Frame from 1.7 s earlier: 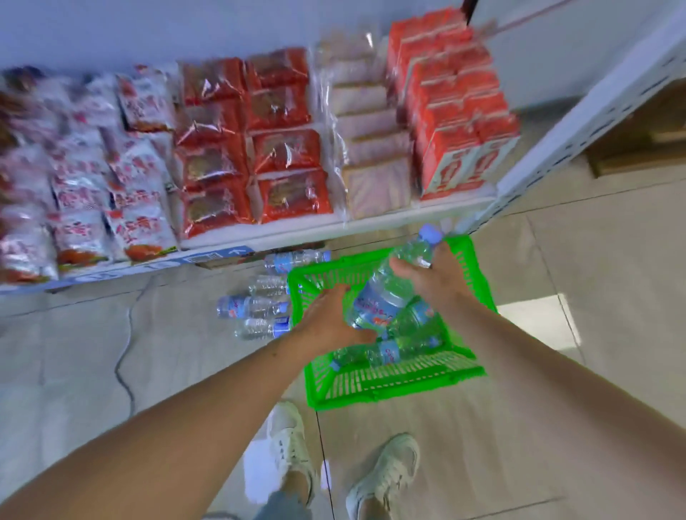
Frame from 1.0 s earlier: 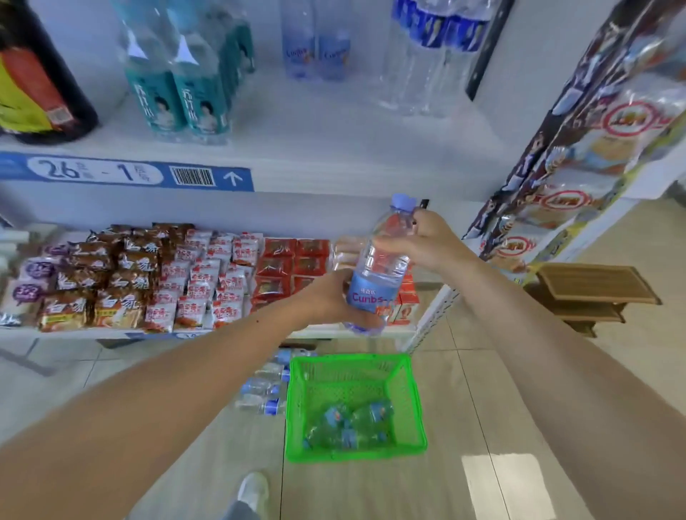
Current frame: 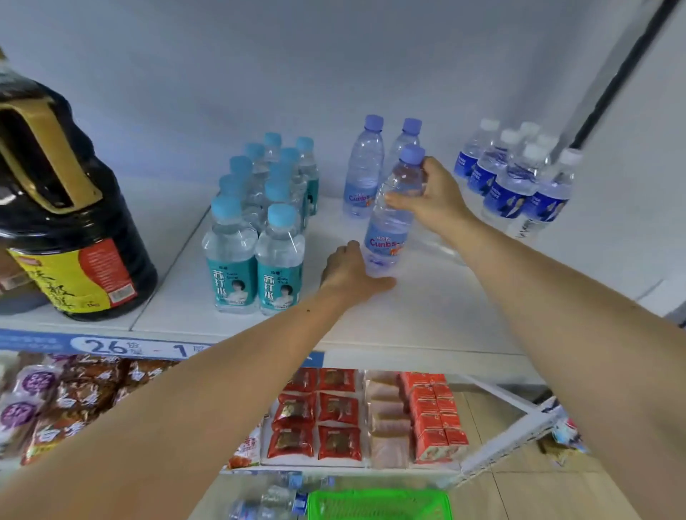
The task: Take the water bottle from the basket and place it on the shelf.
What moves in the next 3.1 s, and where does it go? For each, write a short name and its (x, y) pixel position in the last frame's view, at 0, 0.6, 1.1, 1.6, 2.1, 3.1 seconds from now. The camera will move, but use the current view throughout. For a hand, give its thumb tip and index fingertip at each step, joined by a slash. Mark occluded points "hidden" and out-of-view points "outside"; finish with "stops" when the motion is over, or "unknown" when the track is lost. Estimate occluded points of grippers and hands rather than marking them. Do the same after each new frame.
purple-capped water bottle: (394, 211) (382, 195) (378, 191) (372, 185) (370, 183) (365, 184)
left hand: (394, 280)/(358, 252) (381, 274)/(347, 251) (382, 276)/(344, 251) (381, 278)/(346, 251) stops
right hand: (384, 198)/(403, 168) (371, 215)/(386, 185) (365, 238)/(377, 224) (363, 230)/(370, 215) (359, 228)/(371, 218) (397, 243)/(413, 233)

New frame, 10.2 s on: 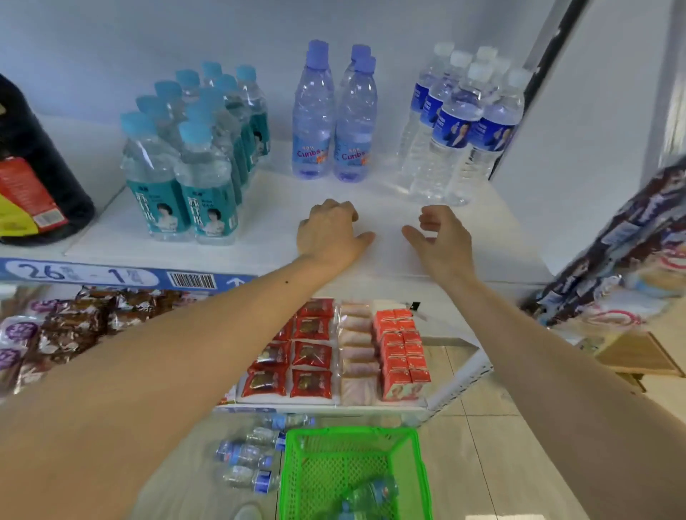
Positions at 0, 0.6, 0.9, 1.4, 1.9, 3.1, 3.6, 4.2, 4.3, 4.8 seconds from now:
purple-capped water bottle: (370, 494) (370, 494) (370, 494) (370, 494) (360, 498) (425, 470) (446, 339) (314, 129) (309, 126) (306, 126)
left hand: (372, 230)/(353, 215) (385, 400)/(373, 387) (357, 447)/(347, 437) (352, 487)/(343, 479) (342, 489)/(335, 480) (405, 484)/(406, 438) (408, 358)/(418, 312) (332, 214)/(302, 188) (329, 219)/(293, 193) (325, 225)/(289, 199)
right hand: (404, 227)/(421, 212) (436, 385)/(433, 381) (408, 446)/(412, 441) (375, 494)/(377, 476) (363, 502)/(368, 481) (405, 434)/(398, 416) (417, 305)/(416, 280) (322, 165)/(333, 146) (315, 163)/(326, 141) (309, 166)/(320, 146)

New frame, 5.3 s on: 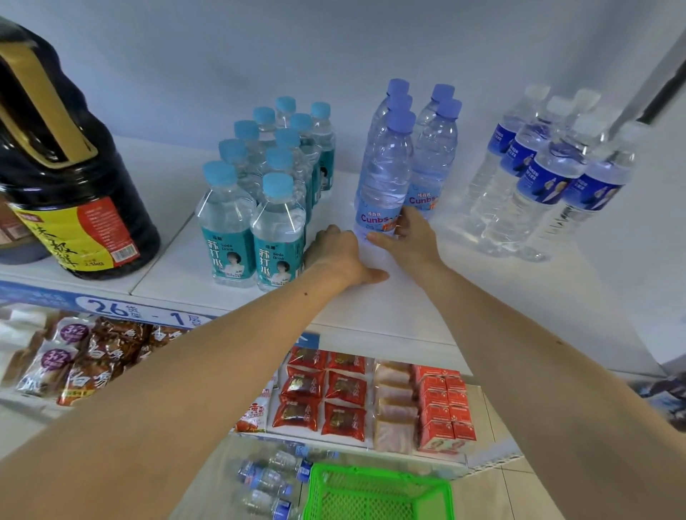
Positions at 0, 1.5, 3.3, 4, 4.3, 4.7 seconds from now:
purple-capped water bottle: outside outside outside outside outside (585, 475)
left hand: (388, 276)/(350, 243) (467, 448)/(450, 423) outside outside outside (536, 515)/(516, 466)
right hand: (367, 234)/(388, 213) (522, 425)/(534, 408) outside outside/(457, 519) outside/(525, 506) (584, 450)/(550, 320)

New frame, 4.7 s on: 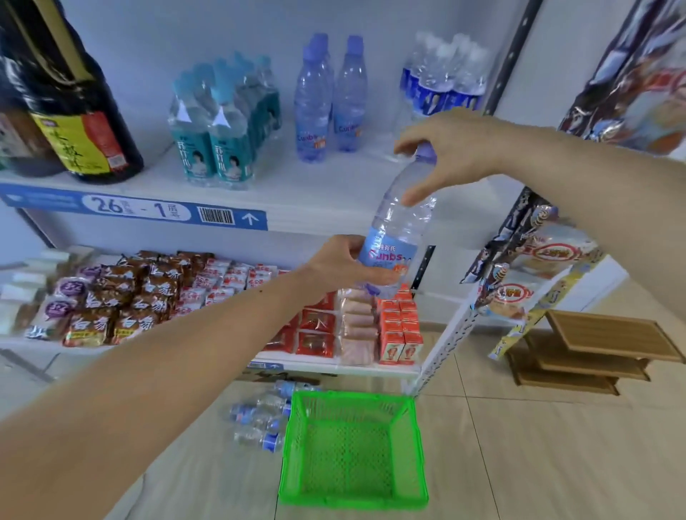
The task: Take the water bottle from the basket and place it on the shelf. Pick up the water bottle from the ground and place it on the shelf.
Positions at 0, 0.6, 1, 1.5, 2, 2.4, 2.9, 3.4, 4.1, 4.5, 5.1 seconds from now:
purple-capped water bottle: (400, 222) (332, 88) (335, 94) (340, 97) stops
left hand: (395, 279)/(388, 261) (354, 169)/(344, 147) (328, 175)/(314, 162) (328, 182)/(310, 168) (328, 181)/(310, 166) (328, 181)/(309, 166) (325, 179)/(308, 164) (291, 197)/(286, 188) (205, 357)/(204, 348) (214, 407)/(212, 401) (237, 448)/(234, 442)
right hand: (397, 206)/(393, 153) (342, 80)/(350, 79) (341, 93)/(356, 81) (339, 132)/(359, 120) (336, 159)/(357, 149) (336, 158)/(358, 148) (342, 171)/(367, 156) (338, 197)/(345, 188) (253, 339)/(264, 330) (253, 411)/(264, 404) (271, 450)/(282, 430)

